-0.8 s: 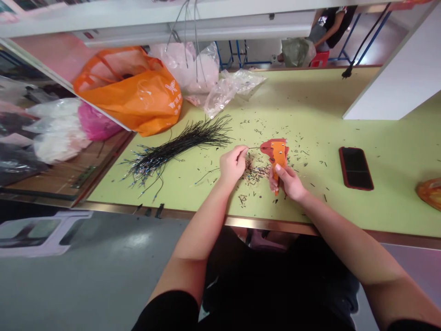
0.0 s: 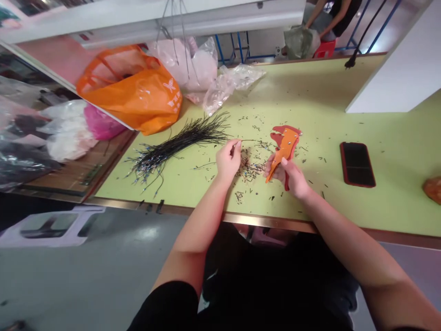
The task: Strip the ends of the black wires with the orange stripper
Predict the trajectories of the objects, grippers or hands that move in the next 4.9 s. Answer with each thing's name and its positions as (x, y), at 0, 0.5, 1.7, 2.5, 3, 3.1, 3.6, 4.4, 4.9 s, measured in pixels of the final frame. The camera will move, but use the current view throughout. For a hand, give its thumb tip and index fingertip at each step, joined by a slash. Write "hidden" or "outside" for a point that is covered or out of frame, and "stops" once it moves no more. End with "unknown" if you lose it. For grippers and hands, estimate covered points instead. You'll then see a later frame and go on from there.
orange wire stripper: (285, 150) (270, 155) (270, 153) (270, 156) (271, 158) (268, 159) (333, 157) (271, 156) (272, 159)
single thin black wire: (225, 154) (225, 160) (224, 159) (227, 168) (229, 168) (229, 166) (209, 154) (232, 165) (230, 166)
left hand: (240, 142)/(241, 143) (241, 144)/(244, 144) (238, 145)/(241, 147) (243, 145)/(248, 150) (247, 147)/(251, 151) (246, 146)/(251, 150) (210, 133)/(220, 140) (247, 148)/(251, 150) (244, 150)/(252, 149)
right hand: (282, 158)/(271, 162) (270, 164)/(264, 173) (268, 164)/(264, 170) (269, 161)/(263, 174) (266, 164)/(267, 178) (263, 169)/(269, 182) (297, 166)/(295, 161) (271, 162)/(264, 173) (265, 169)/(271, 182)

